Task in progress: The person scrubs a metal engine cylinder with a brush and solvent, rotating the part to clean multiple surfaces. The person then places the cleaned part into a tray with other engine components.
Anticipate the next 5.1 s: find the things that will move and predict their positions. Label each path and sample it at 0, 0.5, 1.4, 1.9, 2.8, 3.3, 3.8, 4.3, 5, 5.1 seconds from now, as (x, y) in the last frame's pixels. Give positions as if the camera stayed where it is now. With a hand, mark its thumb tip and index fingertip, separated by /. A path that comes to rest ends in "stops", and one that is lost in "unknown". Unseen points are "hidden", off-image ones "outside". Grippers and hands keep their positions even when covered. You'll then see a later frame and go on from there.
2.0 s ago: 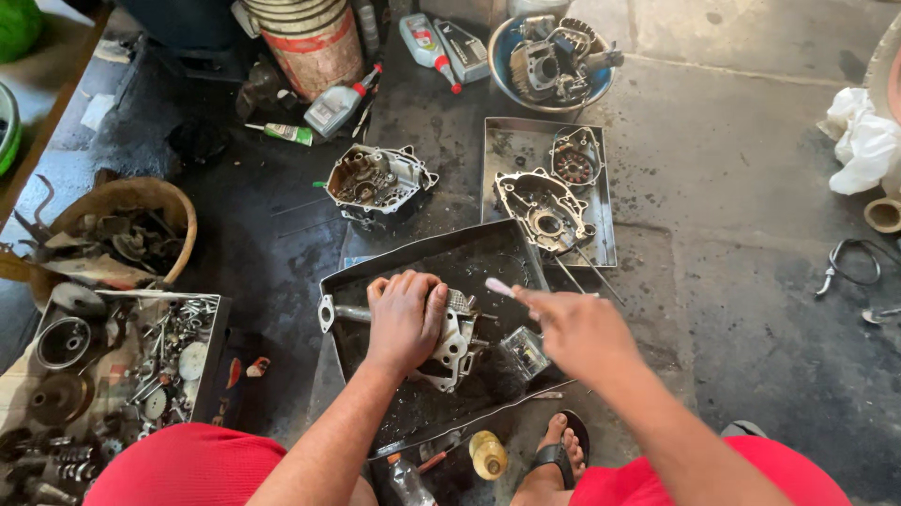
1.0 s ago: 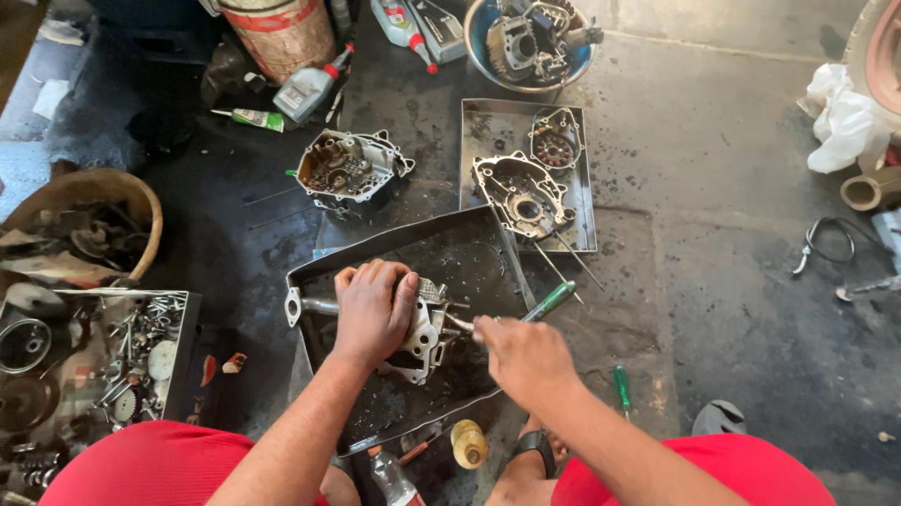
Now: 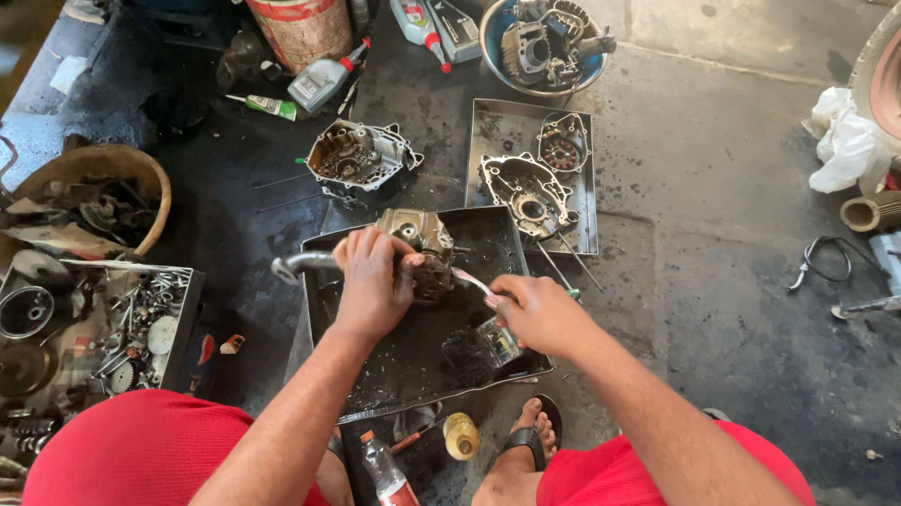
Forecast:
metal engine cylinder head with curved pipe: (418, 254) (420, 268) (428, 267) (432, 269) (415, 292) (415, 267) (421, 275) (421, 291) (439, 301) (442, 298)
pink and white toothbrush: (477, 284) (492, 313) (485, 331) (483, 329) (457, 322) (453, 316) (465, 310) (449, 301) (468, 284) (490, 282)
left hand: (418, 257)/(405, 253) (424, 278)/(413, 272) (414, 259)/(382, 274) (425, 267)/(399, 244) (410, 351)/(384, 238) (426, 326)/(364, 232) (418, 338)/(385, 225) (395, 344)/(408, 242) (408, 337)/(439, 258) (410, 332)/(441, 256)
right hand: (489, 300)/(492, 305) (505, 324)/(511, 319) (498, 339)/(504, 335) (497, 338)/(499, 327) (469, 330)/(484, 329) (478, 331)/(476, 323) (484, 317)/(487, 314) (480, 297)/(485, 299) (492, 282)/(498, 281) (493, 284)/(500, 281)

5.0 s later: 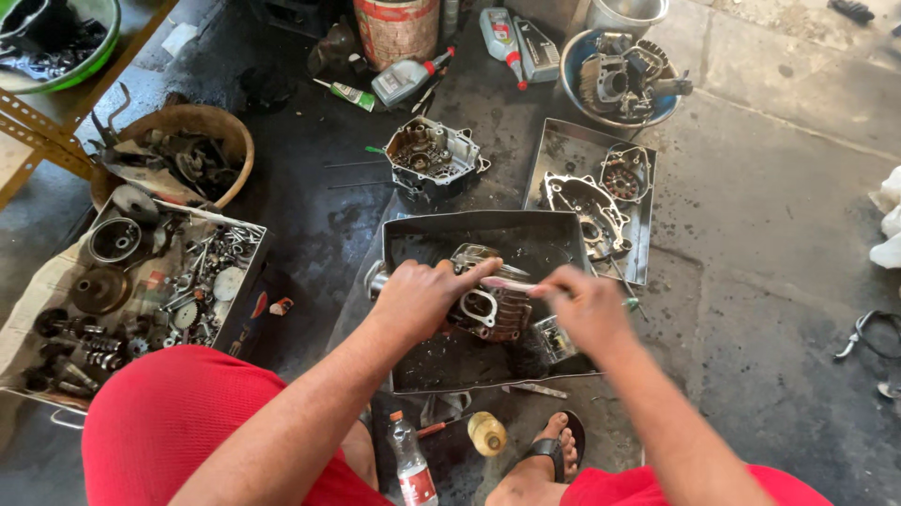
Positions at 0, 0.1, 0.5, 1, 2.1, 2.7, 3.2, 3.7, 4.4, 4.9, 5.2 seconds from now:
metal engine cylinder head with curved pipe: (489, 297) (492, 295) (485, 292) (471, 293) (459, 302) (460, 270) (473, 271) (475, 269) (472, 274) stops
pink and white toothbrush: (517, 287) (539, 288) (553, 291) (518, 271) (529, 303) (525, 280) (505, 275) (500, 290) (514, 296) (510, 272) (497, 301)
left hand: (450, 328)/(497, 255) (453, 323)/(500, 253) (447, 326)/(488, 251) (423, 274)/(487, 247) (426, 330)/(489, 280) (497, 321)/(438, 230) (477, 324)/(480, 229) (484, 315)/(469, 240) (479, 319)/(465, 245) stops
right hand: (541, 290)/(547, 290) (543, 291)/(549, 289) (579, 292)/(585, 288) (524, 288)/(522, 287) (542, 306)/(547, 302) (540, 296)/(546, 297) (512, 288)/(521, 291) (521, 296)/(533, 295) (539, 303)/(551, 305) (534, 289)/(531, 278) (518, 310)/(518, 309)

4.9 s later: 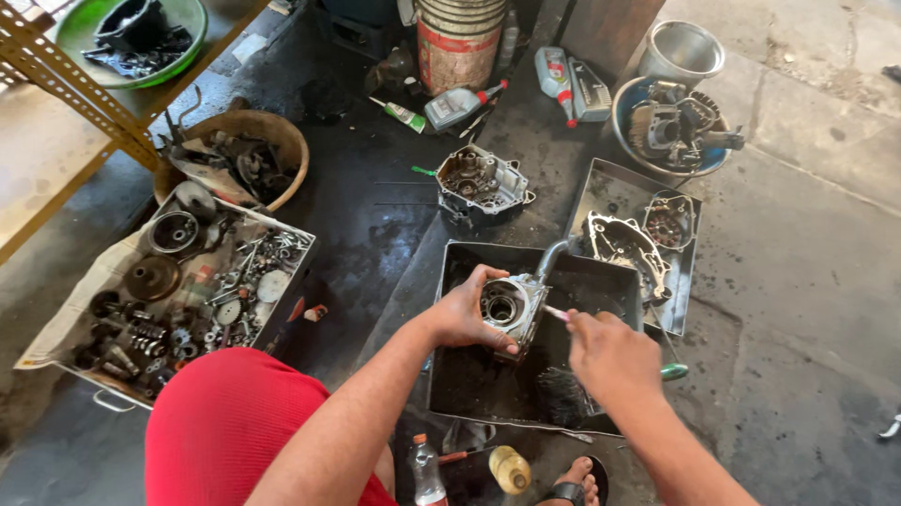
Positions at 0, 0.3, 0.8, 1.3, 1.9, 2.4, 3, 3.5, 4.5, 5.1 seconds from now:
metal engine cylinder head with curved pipe: (508, 309) (510, 311) (510, 310) (507, 308) (502, 302) (502, 302) (506, 303) (505, 301) (505, 300) (496, 331)
pink and white toothbrush: (558, 313) (543, 342) (541, 350) (591, 322) (582, 315) stops
green-handled paintbrush: (580, 394) (580, 394) (580, 394) (580, 394) (616, 396) (623, 377) (550, 413) (564, 392) (603, 328) (625, 375)
left hand: (512, 352)/(504, 275) (515, 356)/(506, 278) (514, 353)/(509, 278) (508, 352)/(504, 275) (497, 342)/(505, 268) (497, 343)/(504, 266) (500, 341)/(507, 267) (500, 342)/(507, 268) (500, 346)/(507, 266) (500, 274)/(467, 293)
right hand: (571, 329)/(568, 318) (554, 349)/(552, 348) (545, 354)/(550, 357) (583, 351)/(596, 313) (641, 417)/(638, 380) (579, 363)/(587, 317) (528, 395)/(527, 368) (538, 383)/(535, 356) (563, 328)/(553, 313) (595, 378)/(587, 350)

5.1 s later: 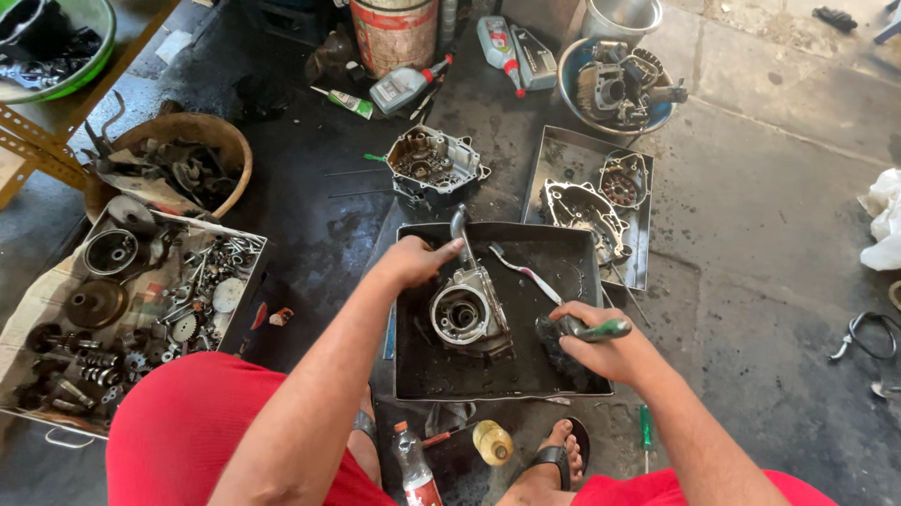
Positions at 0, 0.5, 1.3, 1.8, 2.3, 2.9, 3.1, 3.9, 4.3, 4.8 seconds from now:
metal engine cylinder head with curved pipe: (469, 309) (472, 293) (474, 292) (453, 272) (463, 272) (468, 265) stops
pink and white toothbrush: (529, 275) (529, 275) (529, 275) (525, 264) (505, 341) (503, 347) (486, 345) (505, 318) (502, 314) (485, 332)
green-handled paintbrush: (579, 335) (584, 333) (553, 336) (574, 320) stops
left hand: (466, 253)/(437, 275) (460, 216)/(456, 217) (470, 264)/(460, 256) (422, 250)/(415, 249) (436, 245)/(426, 238) (438, 236)/(437, 230) (441, 233)/(445, 228) (443, 241)/(450, 239) (438, 240)/(444, 237) (436, 226)/(443, 225)
right hand: (567, 341)/(557, 316) (561, 343)/(553, 316) (549, 338)/(581, 338) (536, 288)/(532, 270) (518, 349)/(514, 333) (507, 333)/(490, 336) (494, 347)/(495, 345) (529, 349)/(523, 310) (510, 315)/(508, 329) (502, 337)/(504, 326)

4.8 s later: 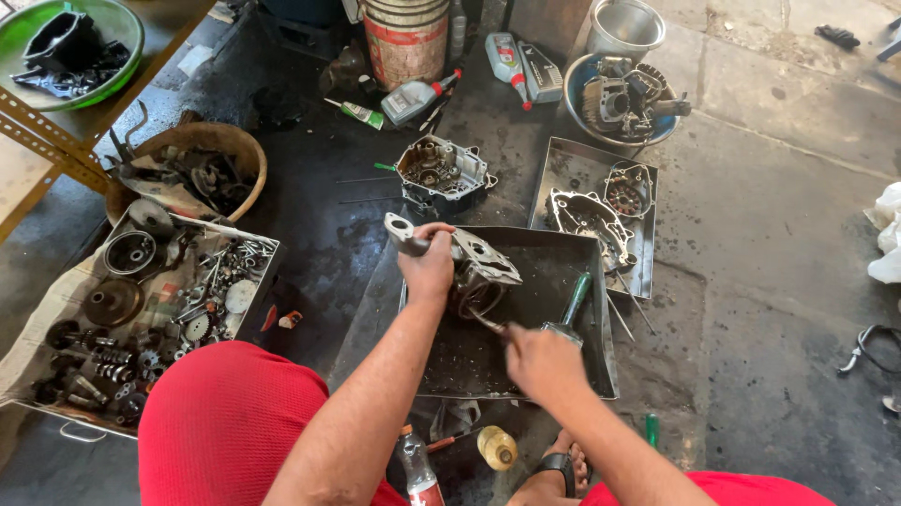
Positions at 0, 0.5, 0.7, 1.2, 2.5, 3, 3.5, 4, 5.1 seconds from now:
metal engine cylinder head with curved pipe: (474, 271) (474, 268) (473, 273) (482, 285) (476, 299) (488, 300) (498, 298) (496, 298) (505, 310)
pink and white toothbrush: (490, 325) (488, 308) (514, 307) hidden (508, 347) (519, 331) (528, 318) (516, 313) (523, 320)
left hand: (442, 231)/(449, 230) (438, 229)/(445, 228) (445, 234)/(452, 231) (455, 270)/(463, 265) (455, 233)/(461, 250) (483, 221)/(464, 245) (499, 222)/(478, 250) (493, 223)/(469, 252) (512, 243)/(482, 264)
right hand: (507, 341)/(509, 331) (508, 321)/(519, 327) (530, 319)/(540, 329) (478, 337)/(482, 348) (514, 349)/(530, 356) (508, 315)/(515, 316) (522, 324)/(526, 318) (517, 325)/(523, 322) (523, 333)/(525, 334)

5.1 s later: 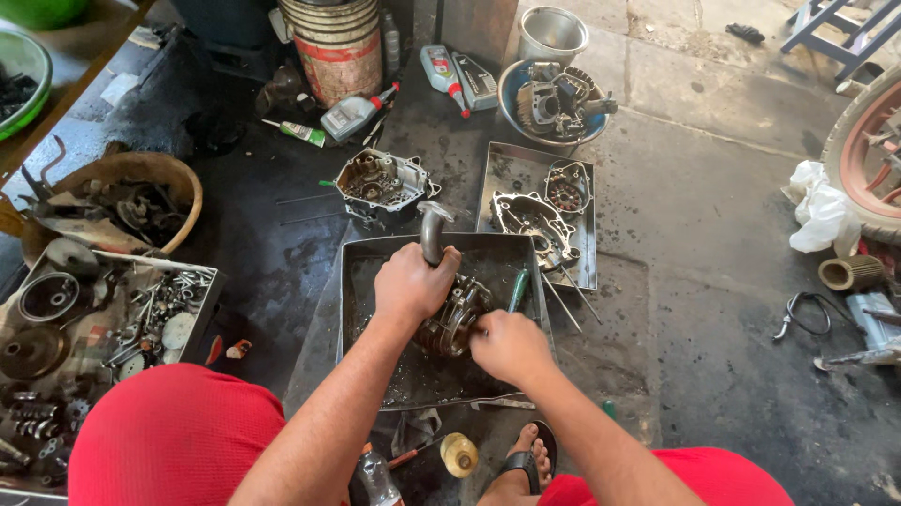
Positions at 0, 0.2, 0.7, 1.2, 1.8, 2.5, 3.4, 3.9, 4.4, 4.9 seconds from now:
metal engine cylinder head with curved pipe: (455, 315) (453, 312) (450, 312) (458, 314) (455, 305) (447, 302) (471, 309) (437, 300) (443, 306) (447, 315)
pink and white toothbrush: (465, 323) (466, 325) (477, 330) (486, 334) (479, 330) (465, 302) (487, 317) (481, 326) (471, 368) (471, 368)
green-handled paintbrush: (517, 297) (517, 297) (517, 297) (517, 297) (517, 297) (517, 297) (517, 297) (517, 297) (509, 315) (525, 287)
left hand: (454, 249)/(428, 272) (448, 244)/(424, 271) (439, 246)/(422, 271) (464, 249)/(434, 273) (467, 261)/(452, 261) (443, 257)/(418, 260) (486, 329)/(451, 303) (436, 312)/(426, 259) (454, 324)/(430, 276) (463, 330)/(445, 273)
right hand: (477, 336)/(480, 336) (468, 328)/(471, 320) (456, 339)/(467, 347) (487, 318)/(485, 338) (493, 328)/(506, 326) (494, 325)/(494, 312) (515, 332)/(535, 350) (492, 339)/(494, 339) (502, 324)/(539, 303) (519, 296)/(535, 302)

